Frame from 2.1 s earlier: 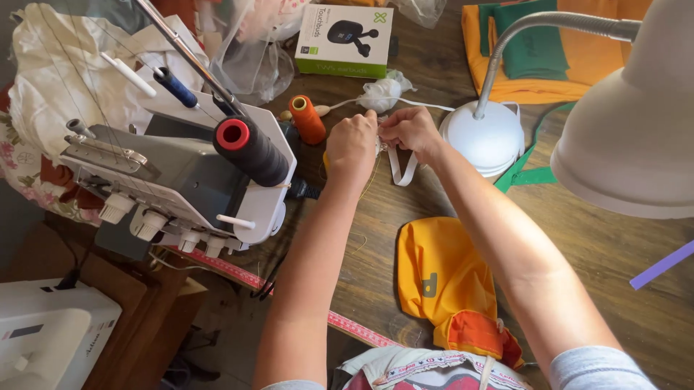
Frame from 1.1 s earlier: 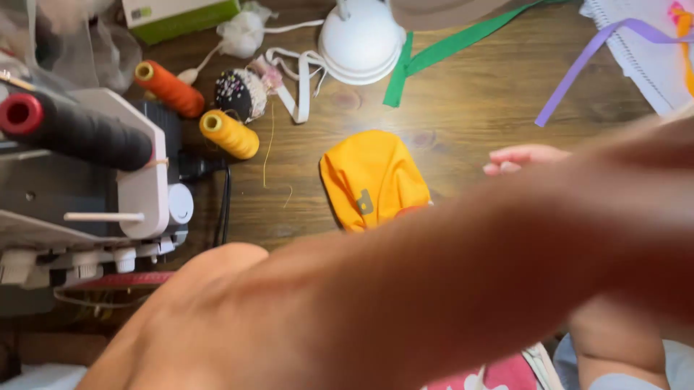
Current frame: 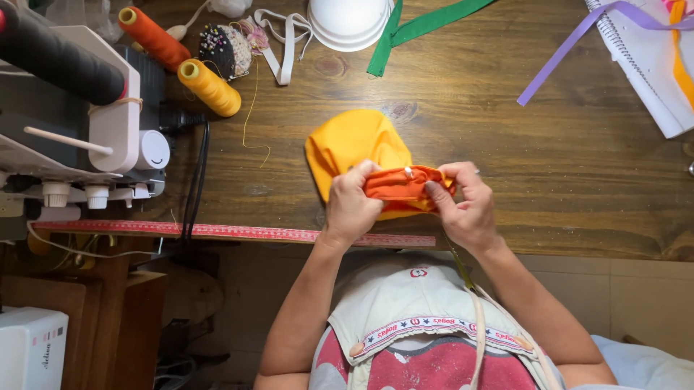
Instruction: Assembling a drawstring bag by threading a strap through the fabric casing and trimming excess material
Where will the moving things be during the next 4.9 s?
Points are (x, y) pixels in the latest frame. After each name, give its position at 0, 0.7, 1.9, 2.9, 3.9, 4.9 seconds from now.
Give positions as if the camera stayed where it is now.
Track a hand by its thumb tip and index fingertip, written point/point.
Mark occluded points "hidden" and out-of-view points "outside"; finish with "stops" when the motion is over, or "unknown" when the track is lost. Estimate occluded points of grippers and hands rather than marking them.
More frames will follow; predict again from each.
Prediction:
yellow fabric bag with orange lining: (374, 165) (443, 150) (478, 178) (543, 215) (599, 253) (564, 205)
left hand: (382, 193)/(381, 180) (412, 134)/(399, 139) (445, 147)/(460, 133) (526, 164)/(553, 166) (519, 255)/(465, 234) (526, 258)/(470, 237)
right hand: (427, 182)/(433, 177) (478, 134)/(481, 119) (517, 138)/(519, 139) (590, 186)/(548, 149) (691, 258)/outside (647, 225)/(609, 240)

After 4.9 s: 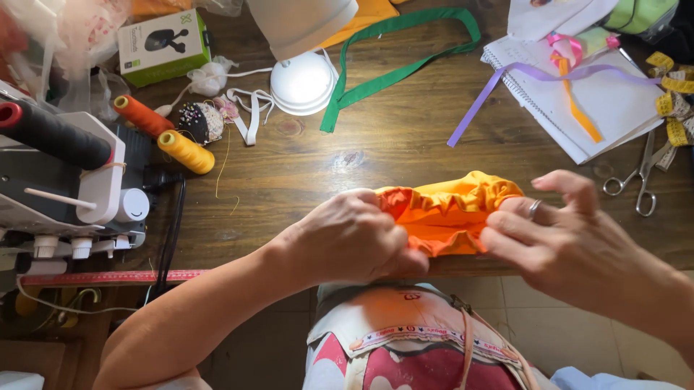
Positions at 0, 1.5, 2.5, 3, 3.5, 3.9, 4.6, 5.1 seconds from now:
yellow fabric bag with orange lining: (450, 214) (443, 212) (414, 195) (404, 204) (413, 185) (396, 203) (387, 220) (389, 207)
left hand: (421, 260)/(380, 248) (395, 200)/(407, 177) (397, 190)/(399, 186) (412, 189)/(412, 175) (393, 142)/(390, 139) (420, 172)/(402, 162) (349, 198)/(347, 188) (395, 244)/(386, 197)
right hand: (514, 225)/(490, 240) (534, 194)/(510, 184) (452, 188)/(446, 194) (459, 186)/(445, 187) (497, 178)/(469, 173) (418, 181)/(417, 170) (432, 203)/(429, 196) (361, 105)/(355, 84)

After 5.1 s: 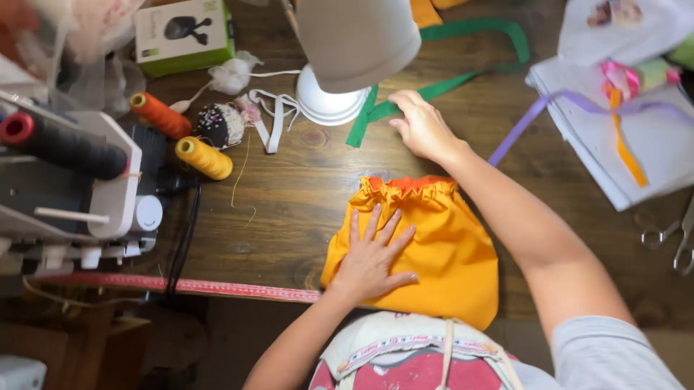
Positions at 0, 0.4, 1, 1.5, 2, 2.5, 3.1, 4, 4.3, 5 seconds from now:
yellow fabric bag with orange lining: (418, 247) (360, 235) (335, 214) stops
long green fabric strap: (493, 25) (492, 32) (528, 84) (529, 87) (518, 84) (506, 75) (512, 75) (517, 79) stops
metal scissors: (681, 230) (681, 230) (681, 230) (681, 230) (681, 230) (681, 230) (636, 306) (565, 289) (564, 291) (558, 289)
left hand: (419, 284)/(413, 232) (372, 195)/(349, 206) (489, 193)/(499, 198) (547, 257)/(553, 260) (538, 253)/(537, 254) (516, 241)/(519, 244) (524, 243)/(525, 247) (528, 274)/(530, 269) (533, 273)/(530, 273) (532, 278)/(529, 279)
right hand: (393, 125)/(390, 102) (420, 134)/(421, 130) (530, 230)/(524, 231) (542, 241)/(549, 238) (540, 232)/(542, 233) (606, 238)/(612, 240) (617, 332)/(640, 315) (566, 347)/(582, 298) (571, 343)/(590, 307) (566, 341)/(585, 304)

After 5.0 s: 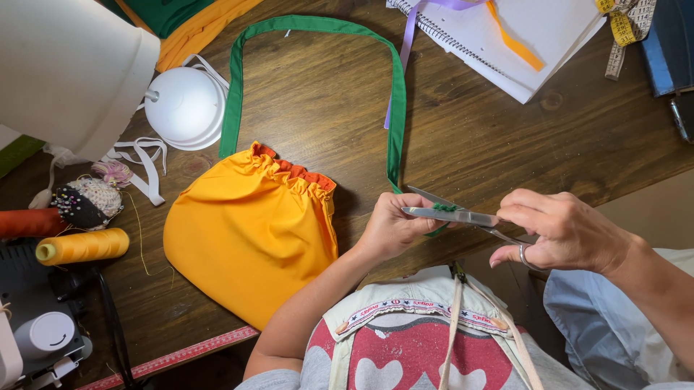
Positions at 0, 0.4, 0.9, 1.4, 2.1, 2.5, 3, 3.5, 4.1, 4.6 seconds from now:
long green fabric strap: (330, 25) (339, 24) (345, 29) (353, 31) (346, 28) (327, 28) (333, 24) (334, 24) (331, 24) (357, 35)
metal scissors: (474, 219) (491, 230) (490, 240) (493, 250) (559, 203) (480, 221) (472, 216) (471, 216) (533, 185) (545, 177)
left hand: (445, 220)/(445, 220) (453, 225)/(462, 225) (454, 233)/(460, 234) (469, 246)/(476, 246) (455, 223)/(458, 219) (428, 213)/(409, 203) (432, 215)/(410, 206) (438, 218)/(424, 209) (440, 220)/(433, 206) (254, 141)/(227, 142)
right hand: (495, 267)/(500, 224) (500, 279)/(513, 234) (495, 291)/(511, 246) (490, 299)/(513, 252) (526, 230)/(548, 226) (496, 280)/(485, 227) (485, 268)/(483, 226) (484, 265)/(483, 225) (482, 232)/(502, 202) (476, 217)/(506, 193)

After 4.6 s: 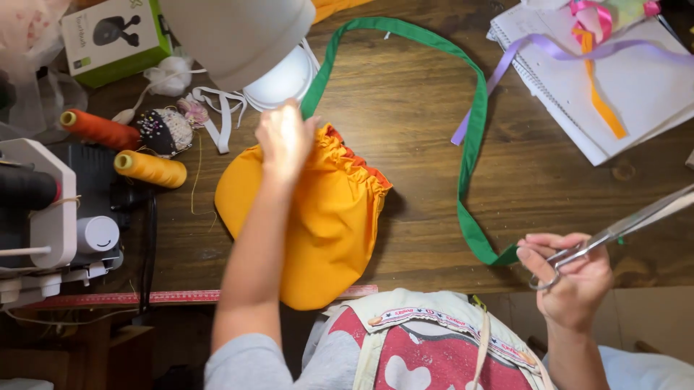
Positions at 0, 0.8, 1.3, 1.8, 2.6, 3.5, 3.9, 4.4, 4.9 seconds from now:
long green fabric strap: (455, 52) (488, 59) (494, 65) (472, 92) (473, 95) (473, 94) (470, 95) (474, 94) (477, 93)
metal scissors: (607, 235) (568, 189) (579, 191) (657, 194) (551, 260) (561, 266) (553, 264) stops
left hand: (326, 121)/(302, 114) (475, 166)/(472, 171) (474, 205)/(482, 187) (500, 218)/(500, 220) (532, 219)/(529, 217) (530, 228)/(527, 235) (529, 228)/(529, 233) (532, 228)/(532, 237) (539, 238)/(539, 248)
right hand: (519, 255)/(558, 241) (494, 206)/(525, 199) (508, 213)/(539, 203) (586, 222)/(621, 208) (532, 302)/(538, 278) (560, 312)/(545, 280) (539, 308)/(543, 285) (541, 323)/(551, 297) (539, 322)/(545, 290)

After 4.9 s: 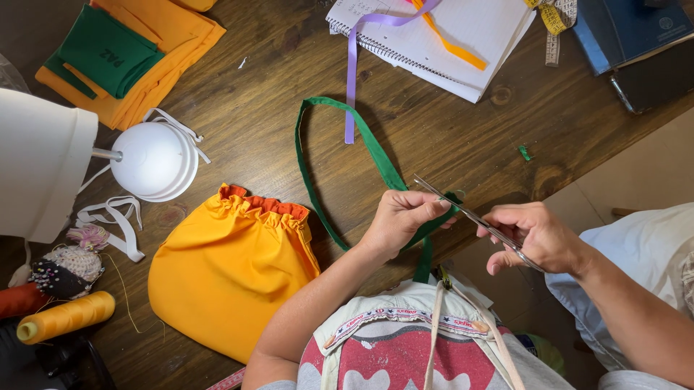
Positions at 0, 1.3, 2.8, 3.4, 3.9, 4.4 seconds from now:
long green fabric strap: (330, 102) (326, 100) (273, 125) (202, 114) (205, 167) (218, 164)
metal scissors: (477, 220) (498, 167) (482, 166) stops
left hand: (447, 203)/(453, 210) (433, 216)/(434, 209) (303, 272)/(316, 270) (285, 228)/(289, 205) (272, 211)/(228, 181) (311, 256)/(301, 238)
right hand: (487, 273)/(482, 239) (491, 206)/(507, 179) (277, 156)/(275, 169) (155, 67)/(164, 34) (309, 231)/(307, 223) (289, 219)/(288, 220)

